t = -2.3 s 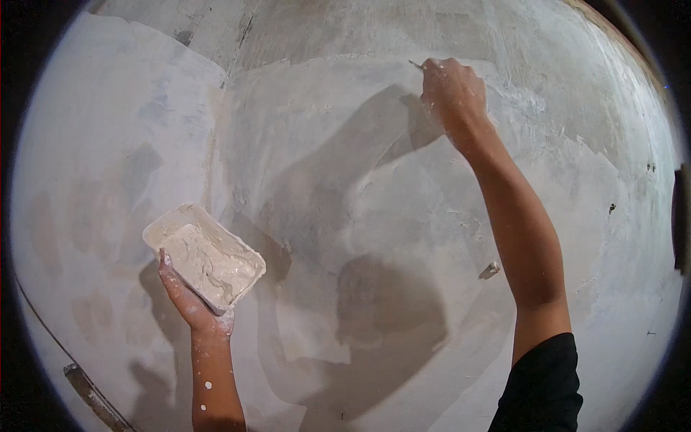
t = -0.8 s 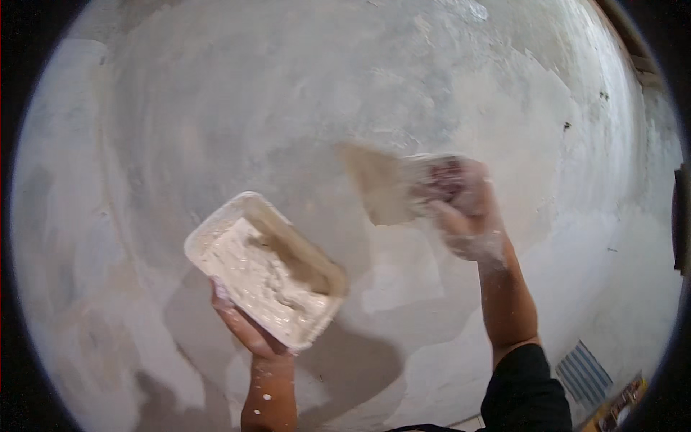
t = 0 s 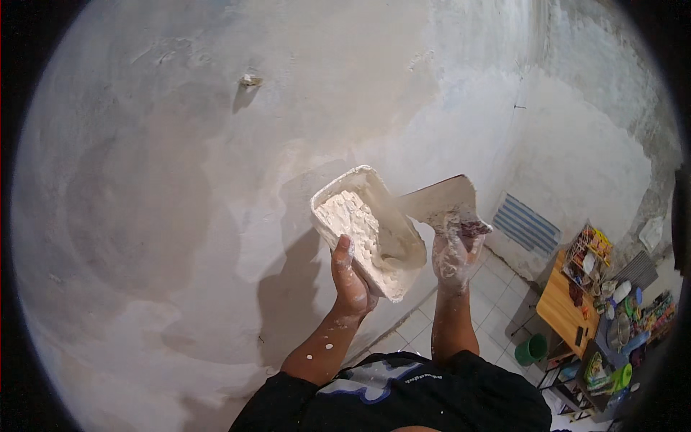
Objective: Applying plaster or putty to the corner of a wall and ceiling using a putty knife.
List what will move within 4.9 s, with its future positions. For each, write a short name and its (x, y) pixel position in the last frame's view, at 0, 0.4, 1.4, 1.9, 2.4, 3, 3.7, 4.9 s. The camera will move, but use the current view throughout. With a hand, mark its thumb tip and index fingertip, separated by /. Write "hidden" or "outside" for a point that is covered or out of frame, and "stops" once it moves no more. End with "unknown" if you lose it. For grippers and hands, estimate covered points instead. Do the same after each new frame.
white rectangular plastic tub of putty: (367, 232) (358, 235) (379, 239) (378, 232) (385, 237) (384, 228) (393, 240) (397, 236)
wide putty knife with dark red handle: (445, 205) (406, 235) (434, 251) (413, 254) (457, 250) (417, 253) (466, 239) (452, 236)
left hand: (338, 237)/(359, 214) (332, 234)/(347, 218) (358, 247)/(369, 224) (364, 237)/(372, 220) (362, 235)/(378, 219) (378, 224)/(382, 213) (372, 226)/(389, 218) (371, 229)/(395, 218)
right hand: (450, 226)/(459, 208) (416, 246)/(414, 244) (443, 257)/(438, 251) (429, 259)/(421, 255) (471, 256)/(462, 237) (428, 275)/(425, 253) (483, 249)/(478, 231) (472, 245)/(465, 231)

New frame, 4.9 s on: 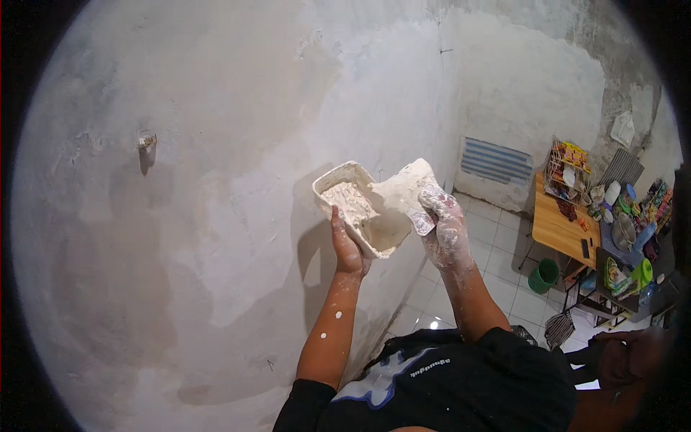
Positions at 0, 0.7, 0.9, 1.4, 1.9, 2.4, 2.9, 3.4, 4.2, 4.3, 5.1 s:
white rectangular plastic tub of putty: (360, 210) (205, 140) (115, 152) (38, 195) (39, 192) (34, 202) (34, 188) (33, 193) (36, 192) (35, 194) hidden
wide putty knife with dark red handle: (409, 192) (404, 6) outside hidden outside hidden hidden outside hidden hidden hidden
left hand: (333, 210)/(352, 193) (160, 140)/(155, 119) (69, 160)/(77, 143) unknown
right hand: (431, 195)/(420, 184) (426, 28)/(418, 8) outside unknown

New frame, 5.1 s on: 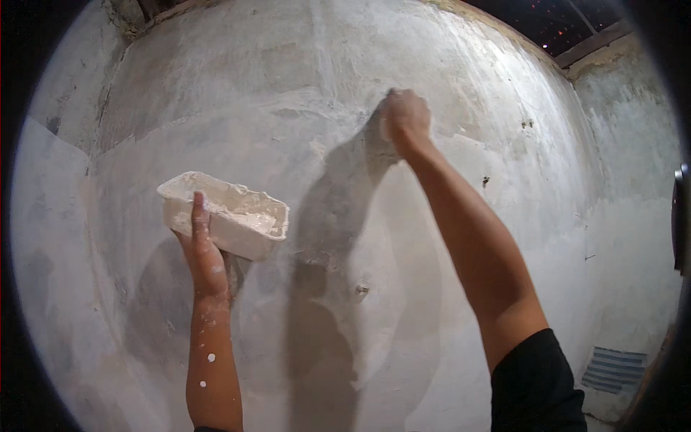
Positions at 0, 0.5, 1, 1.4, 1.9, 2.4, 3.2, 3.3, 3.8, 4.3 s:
white rectangular plastic tub of putty: (225, 215) (188, 231) (200, 230) (177, 246) (197, 235) (197, 244) (249, 228) (251, 226) (257, 225) (261, 225)
wide putty knife with dark red handle: (389, 117) (252, 113) (436, 117) (283, 118) (387, 103) (379, 124) (470, 125) (463, 122) (421, 146) (494, 137)
left hand: (197, 200)/(181, 196) (159, 218)/(147, 217) (170, 220)/(164, 215) (153, 235)/(148, 232) (163, 222)/(166, 214) (158, 234)/(166, 223) (218, 211)/(211, 205) (222, 209)/(213, 203) (234, 206)/(217, 198) (229, 210)/(219, 198)
right hand: (395, 101)/(393, 103) (264, 113)/(261, 114) (431, 101)/(437, 98) (287, 105)/(289, 106) (381, 97)/(390, 101) (366, 118)/(373, 112) (479, 131)/(474, 121) (472, 134)/(467, 124) (440, 157)/(423, 149) (495, 131)/(495, 134)

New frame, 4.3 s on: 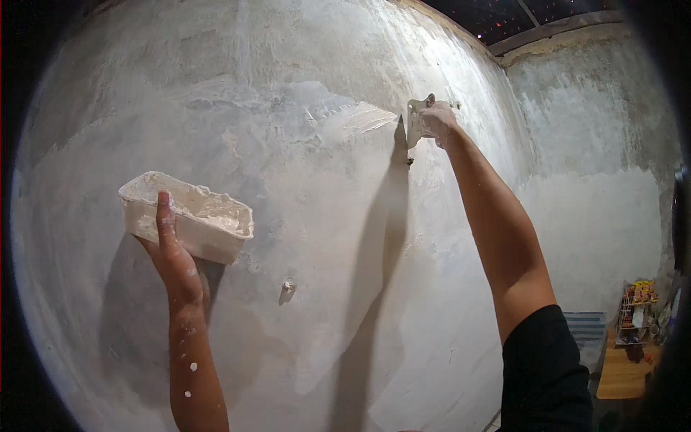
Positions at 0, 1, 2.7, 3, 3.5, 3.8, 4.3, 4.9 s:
white rectangular plastic tub of putty: (188, 217) (175, 221) (182, 216) (180, 217) (174, 220) (181, 213) (179, 212) (173, 209)
wide putty knife with dark red handle: (417, 120) (282, 120) (407, 116) (378, 106) (292, 100) (376, 99) (269, 112) (409, 115)
left hand: (156, 203)/(146, 195) (151, 201)/(138, 197) (159, 193)/(135, 191) (157, 197)/(135, 194) (160, 193)/(139, 193) (159, 189)/(136, 188) (158, 187)/(140, 183) (148, 192)/(136, 185)
right hand: (418, 114)/(417, 116) (293, 100)/(296, 103) (406, 108)/(407, 111) (376, 95)/(378, 98) (307, 77)/(310, 80) (368, 84)/(371, 88) (271, 104)/(275, 102) (409, 101)/(415, 105)

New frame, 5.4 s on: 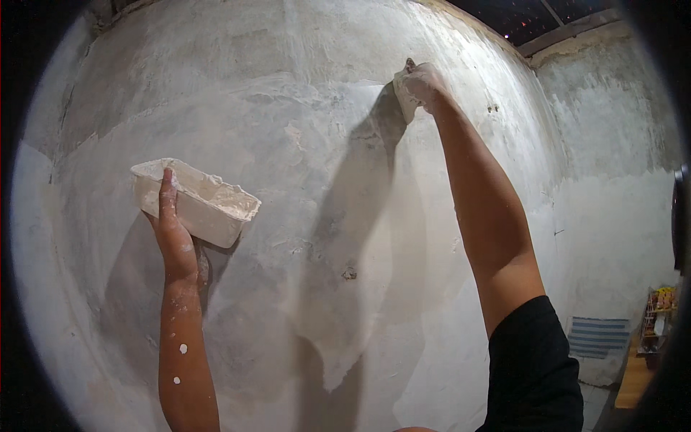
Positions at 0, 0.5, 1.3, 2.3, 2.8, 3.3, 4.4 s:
white rectangular plastic tub of putty: (195, 202) (191, 203) (174, 215) (166, 219) (162, 220) (177, 227) (179, 221)
wide putty knife with dark red handle: (406, 92) (275, 86) (236, 91) (219, 132) (385, 114) (418, 128) (448, 101)
left hand: (166, 179)/(156, 176) (163, 181)/(155, 179) (149, 192)/(141, 188) (132, 206)/(140, 197) (122, 210)/(127, 192) (134, 215)/(147, 197) (138, 205)/(157, 189)
right hand: (402, 74)/(408, 83) (275, 68)/(287, 74) (242, 84)/(247, 86) (234, 119)/(239, 117) (380, 108)/(383, 105) (426, 123)/(411, 112) (453, 102)/(448, 100)

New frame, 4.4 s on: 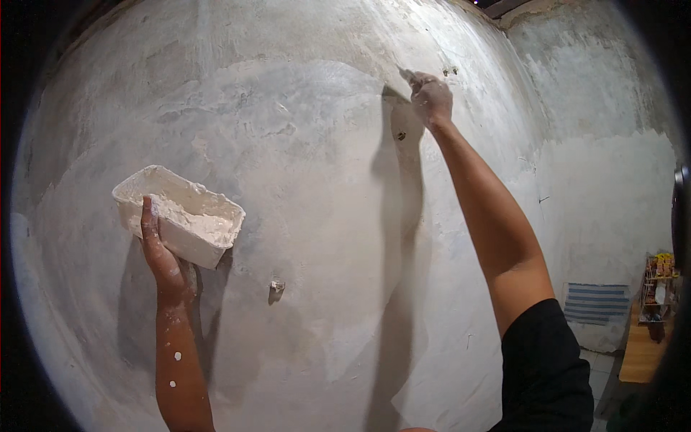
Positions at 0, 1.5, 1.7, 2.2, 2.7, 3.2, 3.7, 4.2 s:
white rectangular plastic tub of putty: (179, 216) (185, 212) (184, 213) (323, 341) (394, 356) (395, 364) (393, 363) (387, 364)
wide putty knife with dark red handle: (410, 80) (328, 99) (272, 168) (418, 288) (454, 326) (450, 362) (420, 374) (465, 370)
left hand: (143, 206)/(157, 191) (159, 208)/(162, 188) (146, 221)/(150, 198) (284, 346)/(297, 327) (371, 346)/(386, 342) (376, 348)/(392, 344) (379, 350)/(391, 342) (365, 352)/(387, 347)
right hand: (415, 80)/(411, 79) (322, 102)/(329, 92) (292, 171)/(286, 166) (431, 288)/(426, 276) (462, 336)/(462, 327) (451, 380)/(454, 369) (432, 395)/(431, 376) (472, 387)/(471, 373)

